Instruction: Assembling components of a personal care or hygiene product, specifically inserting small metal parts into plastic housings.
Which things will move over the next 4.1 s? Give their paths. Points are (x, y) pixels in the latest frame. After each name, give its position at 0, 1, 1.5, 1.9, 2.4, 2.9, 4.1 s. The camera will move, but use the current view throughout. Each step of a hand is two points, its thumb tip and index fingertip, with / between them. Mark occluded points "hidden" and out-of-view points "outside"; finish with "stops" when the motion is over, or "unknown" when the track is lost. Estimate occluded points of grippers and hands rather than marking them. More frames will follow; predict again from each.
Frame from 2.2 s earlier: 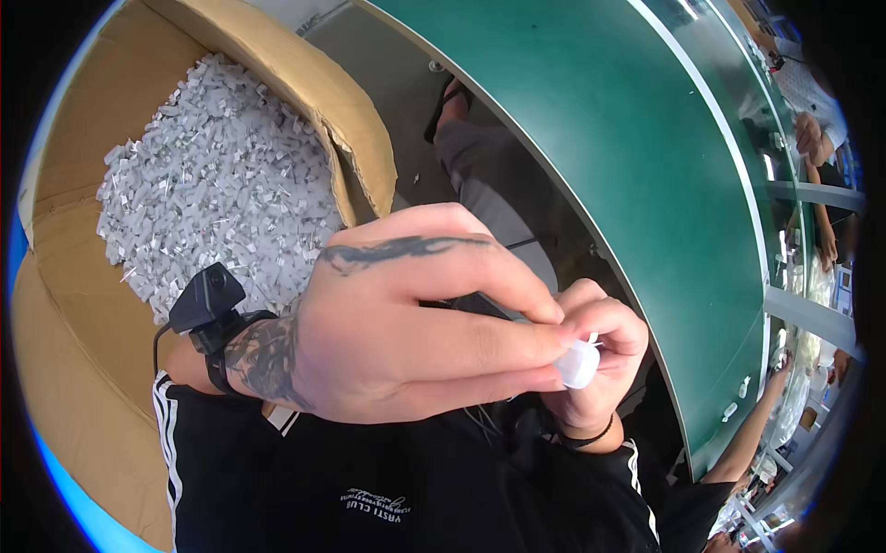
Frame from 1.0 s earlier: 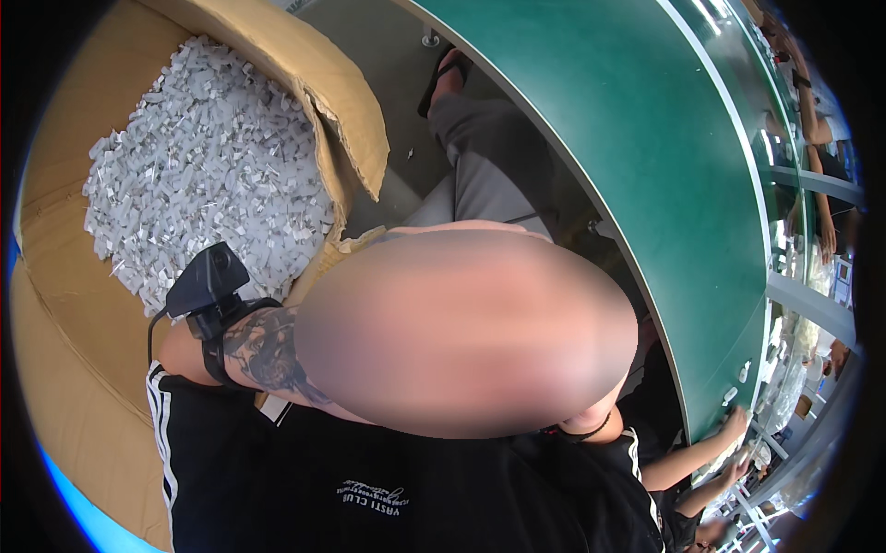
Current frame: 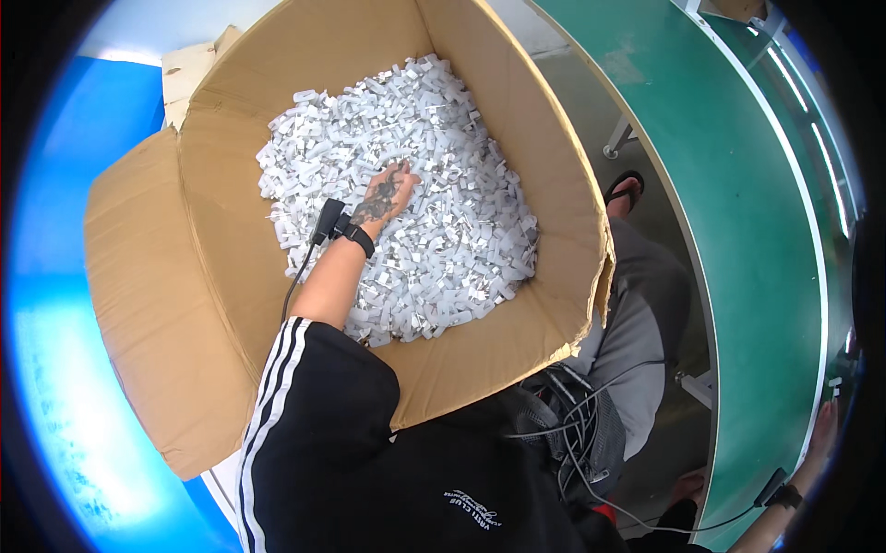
white plastic housing with metal stem and wires: hidden (659, 301) (705, 405) (693, 431) (687, 434) (697, 439) (689, 452)
left hand: (409, 192)/(414, 178) (635, 284)/(637, 276) (678, 430)/(722, 380) (681, 439)/(714, 419) (673, 440)/(708, 418) (668, 446)/(714, 405) (672, 450)/(707, 433)
right hand: (837, 403)/(836, 395) (613, 368)/(671, 327) (694, 403)/(702, 398) (686, 420)/(692, 416) (665, 435)/(684, 423) (687, 448)/(702, 426) (683, 459)/(688, 443)

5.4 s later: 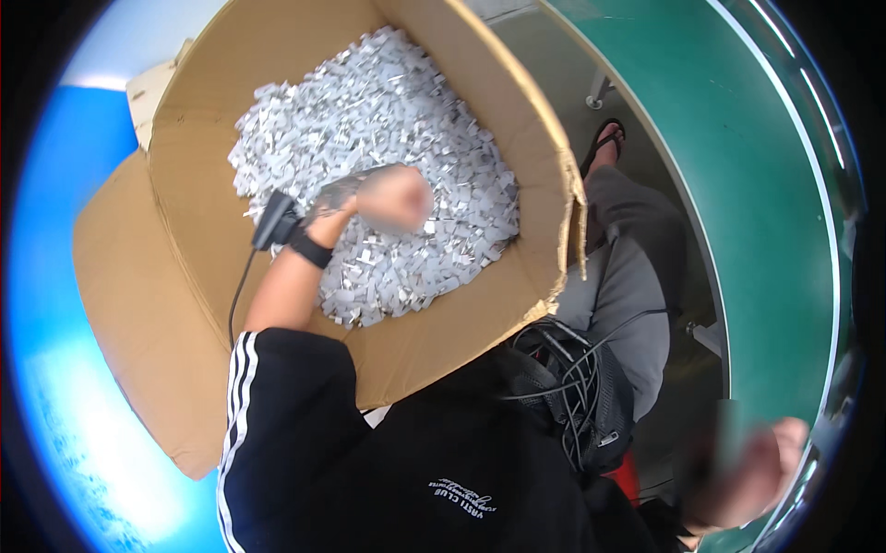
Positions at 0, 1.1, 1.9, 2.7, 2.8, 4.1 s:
white plastic housing with metal stem and wires: hidden (668, 354) (654, 357) (676, 391) (680, 391) hidden
left hand: (412, 226)/(415, 216) (654, 364)/(678, 299) (638, 384)/(663, 337) (643, 412)/(689, 357) (645, 418)/(692, 363) (662, 425)/(718, 401)
right hand: (773, 438)/(770, 408) (675, 361)/(700, 346) (656, 403)/(685, 374) (671, 398)/(686, 388) (677, 399)/(693, 393) (679, 412)/(684, 402)

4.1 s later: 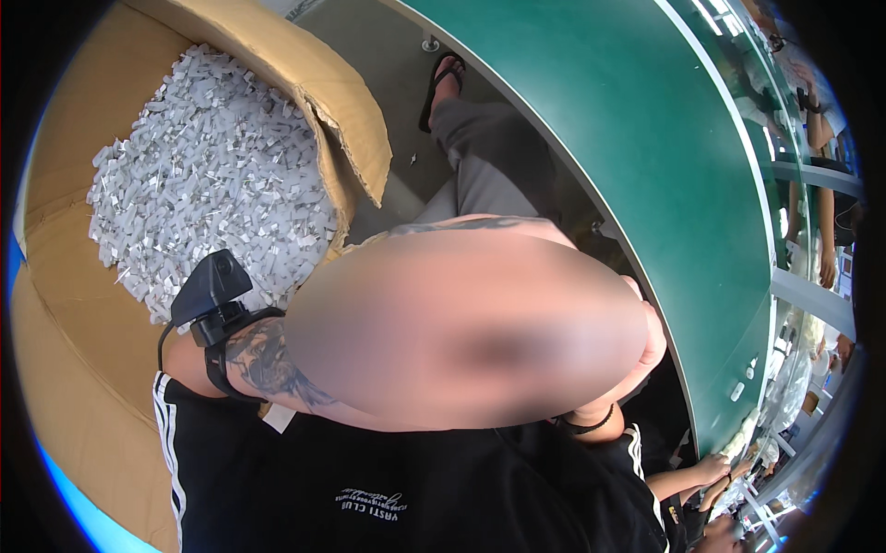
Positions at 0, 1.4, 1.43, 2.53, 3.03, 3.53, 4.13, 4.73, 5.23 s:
white plastic housing with metal stem and wires: hidden hidden hidden hidden hidden (304, 186) (248, 178) (403, 253) (516, 303)
left hand: (547, 355)/(614, 303) (529, 360)/(553, 329) (530, 360)/(553, 329) (330, 185)/(320, 174) (349, 187)/(341, 181) (293, 187)/(281, 182) (249, 198)/(259, 182) (433, 314)/(433, 189) (488, 336)/(483, 269)
right hand: (579, 327)/(582, 313) (570, 358)/(578, 324) (569, 356)/(578, 321) (781, 155)/(773, 145) (753, 305)/(765, 260) (520, 347)/(536, 298) (314, 232)/(308, 202) (429, 288)/(429, 254) (510, 301)/(519, 279)

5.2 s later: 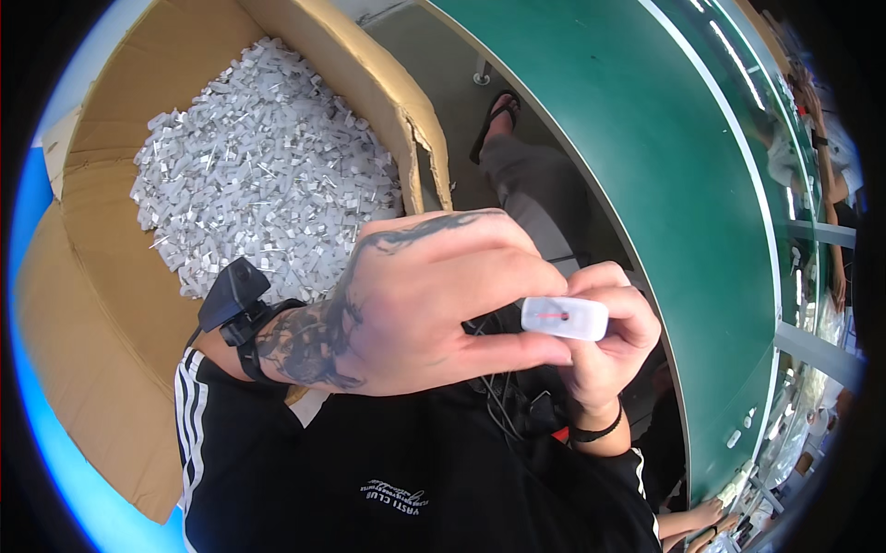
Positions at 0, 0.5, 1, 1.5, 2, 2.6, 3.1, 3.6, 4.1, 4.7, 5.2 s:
white plastic housing with metal stem and wires: (563, 318) (574, 319) (577, 327) (570, 329) (785, 224) hidden hidden hidden hidden hidden hidden
white plastic housing with metal stem and wires: hidden hidden hidden hidden hidden hidden hidden hidden hidden (480, 268) (550, 287)
thin metal rod: hidden hidden hidden hidden hidden hidden hidden hidden hidden (469, 154) (540, 194)
left hand: (538, 343)/(548, 285) (488, 317)/(518, 288) (558, 351)/(578, 302) (551, 353)/(573, 292) (326, 179)/(324, 167) (341, 172)/(342, 166) (326, 156)/(334, 150) (364, 176)/(356, 177) (321, 156)/(320, 156) (427, 251)/(438, 227) (500, 278)/(518, 256)
right hand: (556, 318)/(566, 300) (571, 314)/(577, 304) (568, 330)/(581, 315) (569, 337)/(581, 319) (790, 248)/(782, 230) (774, 296)/(786, 266) (662, 325)/(670, 294) (657, 329)/(659, 306) (626, 323)/(625, 305) (474, 280)/(514, 205) (526, 312)/(568, 238)

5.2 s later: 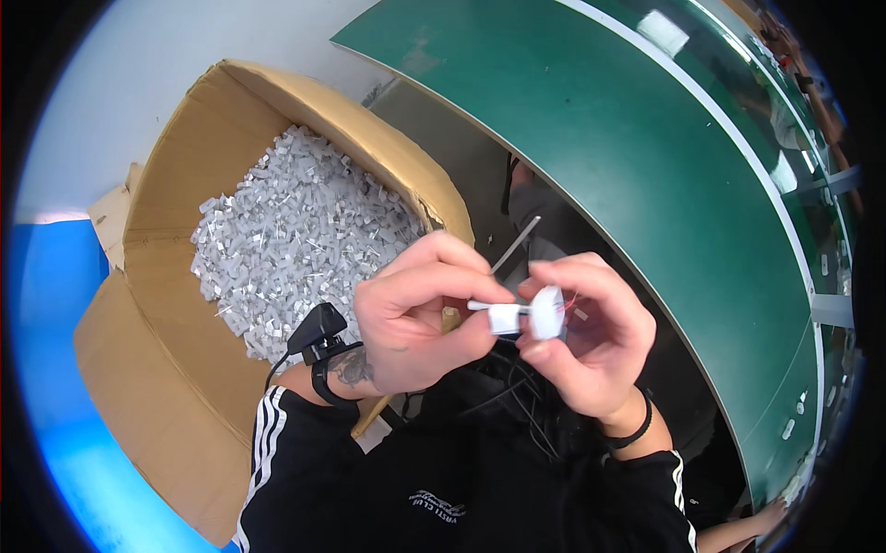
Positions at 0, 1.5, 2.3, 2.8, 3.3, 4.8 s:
white plastic housing with metal stem and wires: (533, 315) (639, 258) (630, 280) (617, 297) (602, 322) (652, 358)
thin metal rod: (515, 245) (593, 284) (571, 318) (557, 337) hidden hidden
left hand: (497, 314)/(504, 296) (520, 314)/(564, 284) (560, 309)/(571, 274) (548, 357)/(575, 268) (553, 381)/(595, 264) (619, 376)/(635, 320)
right hand: (518, 338)/(536, 275) (644, 275)/(622, 255) (619, 295)/(609, 271) (613, 312)/(595, 293) (589, 337)/(578, 314) (647, 363)/(658, 352)

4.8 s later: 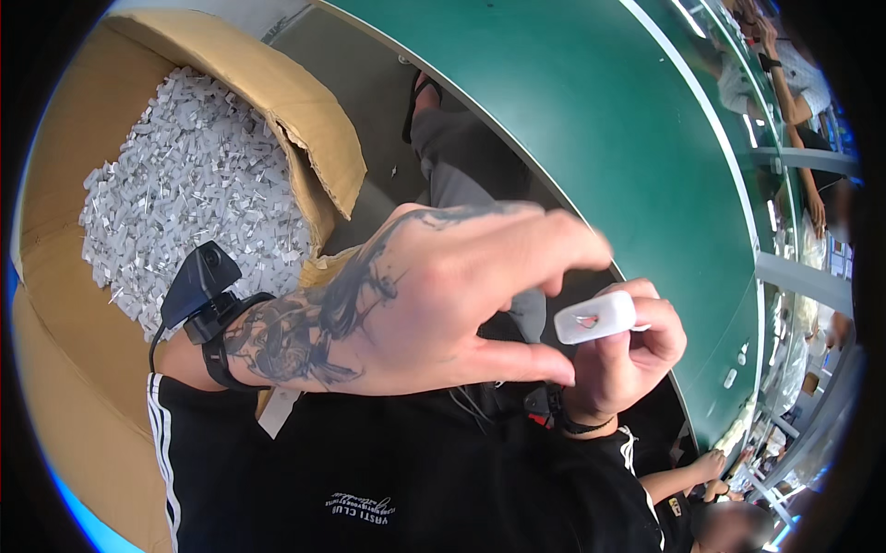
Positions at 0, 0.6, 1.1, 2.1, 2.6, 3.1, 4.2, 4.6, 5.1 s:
white plastic housing with metal stem and wires: (595, 318) (588, 297) (592, 311) (590, 316) (601, 324) hidden hidden hidden hidden
left hand: (556, 347)/(579, 275) (525, 301)/(543, 288) (554, 310)/(561, 294) (553, 337)/(601, 284) (558, 333)/(602, 294) (549, 341)/(599, 299) (169, 529)/outside (194, 195)/(196, 178) (223, 201)/(222, 193)
right hand: (589, 323)/(604, 311) (563, 303)/(580, 295) (571, 323)/(592, 311) (577, 329)/(583, 308) (572, 333)/(576, 311) (579, 334)/(582, 317) (749, 159)/(738, 152) unknown

